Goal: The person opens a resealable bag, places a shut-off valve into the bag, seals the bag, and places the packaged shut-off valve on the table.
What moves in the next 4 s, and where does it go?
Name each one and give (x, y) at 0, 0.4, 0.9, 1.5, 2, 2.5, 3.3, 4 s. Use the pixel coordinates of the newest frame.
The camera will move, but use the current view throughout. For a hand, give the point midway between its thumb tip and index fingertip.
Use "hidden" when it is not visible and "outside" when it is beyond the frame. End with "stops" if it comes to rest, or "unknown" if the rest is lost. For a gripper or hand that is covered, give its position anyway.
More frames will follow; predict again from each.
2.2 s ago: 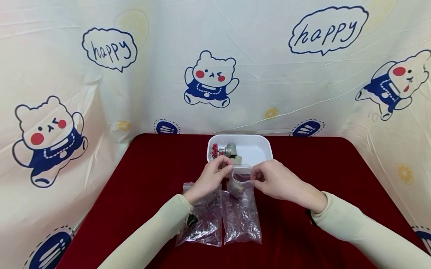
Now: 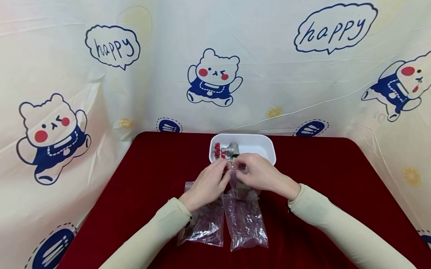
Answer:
right hand: (230, 171) (232, 171) (231, 171) (235, 172) (235, 172) (239, 172) (243, 172) (247, 172)

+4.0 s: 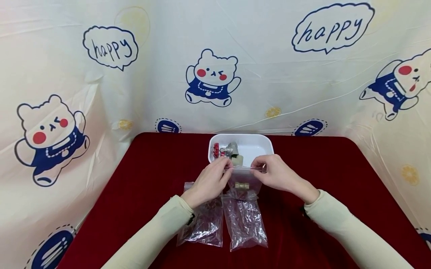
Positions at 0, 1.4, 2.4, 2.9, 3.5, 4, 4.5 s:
left hand: (226, 170) (242, 170) (227, 170) (221, 170) stops

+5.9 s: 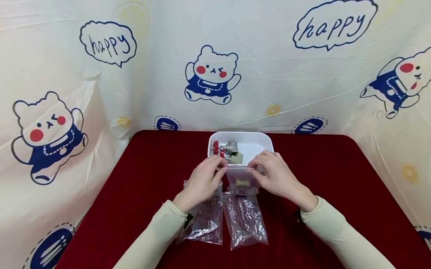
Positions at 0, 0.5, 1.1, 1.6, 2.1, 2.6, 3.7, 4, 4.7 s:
clear resealable bag containing a brass valve: (243, 181) (248, 181) (258, 178) (269, 174) (280, 171) (295, 166) (321, 154) (327, 151) (332, 151)
right hand: (243, 172) (247, 172) (257, 167) (271, 164) (283, 160) (297, 156) (327, 142) (335, 140) (338, 141)

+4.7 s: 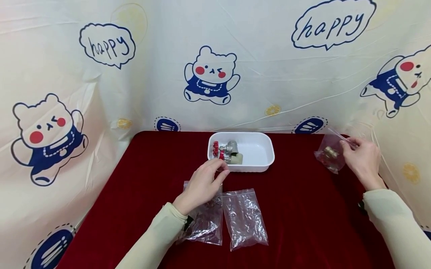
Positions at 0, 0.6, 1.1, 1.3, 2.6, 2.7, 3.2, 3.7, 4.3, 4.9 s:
left hand: (223, 172) (222, 173) (222, 179) (221, 178) (221, 183) (222, 184) stops
right hand: (339, 141) (336, 132) (294, 144) (278, 153) (238, 182) (238, 185) (236, 193) (237, 196) (238, 196) (241, 193)

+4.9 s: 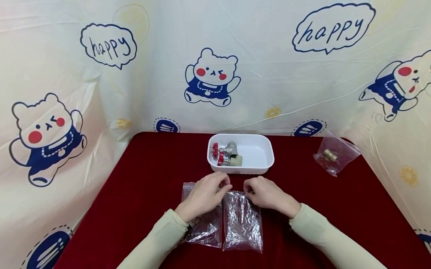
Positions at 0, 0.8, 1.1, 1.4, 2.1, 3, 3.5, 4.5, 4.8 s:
empty clear resealable bag: (242, 220) (244, 216) (244, 213) (245, 207) (247, 192) (240, 196) (241, 191) stops
left hand: (224, 187) (226, 187) (227, 187) (230, 187) (242, 179) (234, 182) (232, 185) (232, 190) (232, 188)
right hand: (241, 195) (242, 190) (242, 185) (243, 179) (246, 173) (235, 182) (238, 181) (235, 189) (235, 188)

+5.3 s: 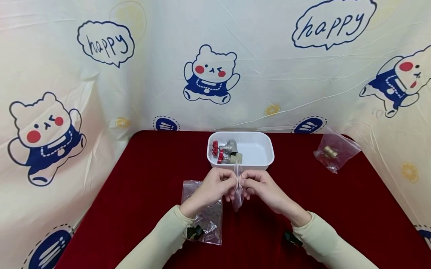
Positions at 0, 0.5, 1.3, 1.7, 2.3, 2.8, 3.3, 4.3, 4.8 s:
left hand: (230, 185) (232, 183) (232, 184) (230, 184) (224, 183) (222, 181) (243, 181) (238, 176) (238, 178)
right hand: (234, 186) (234, 186) (233, 183) (235, 182) (237, 182) (244, 182) (238, 177) (236, 186) (236, 177)

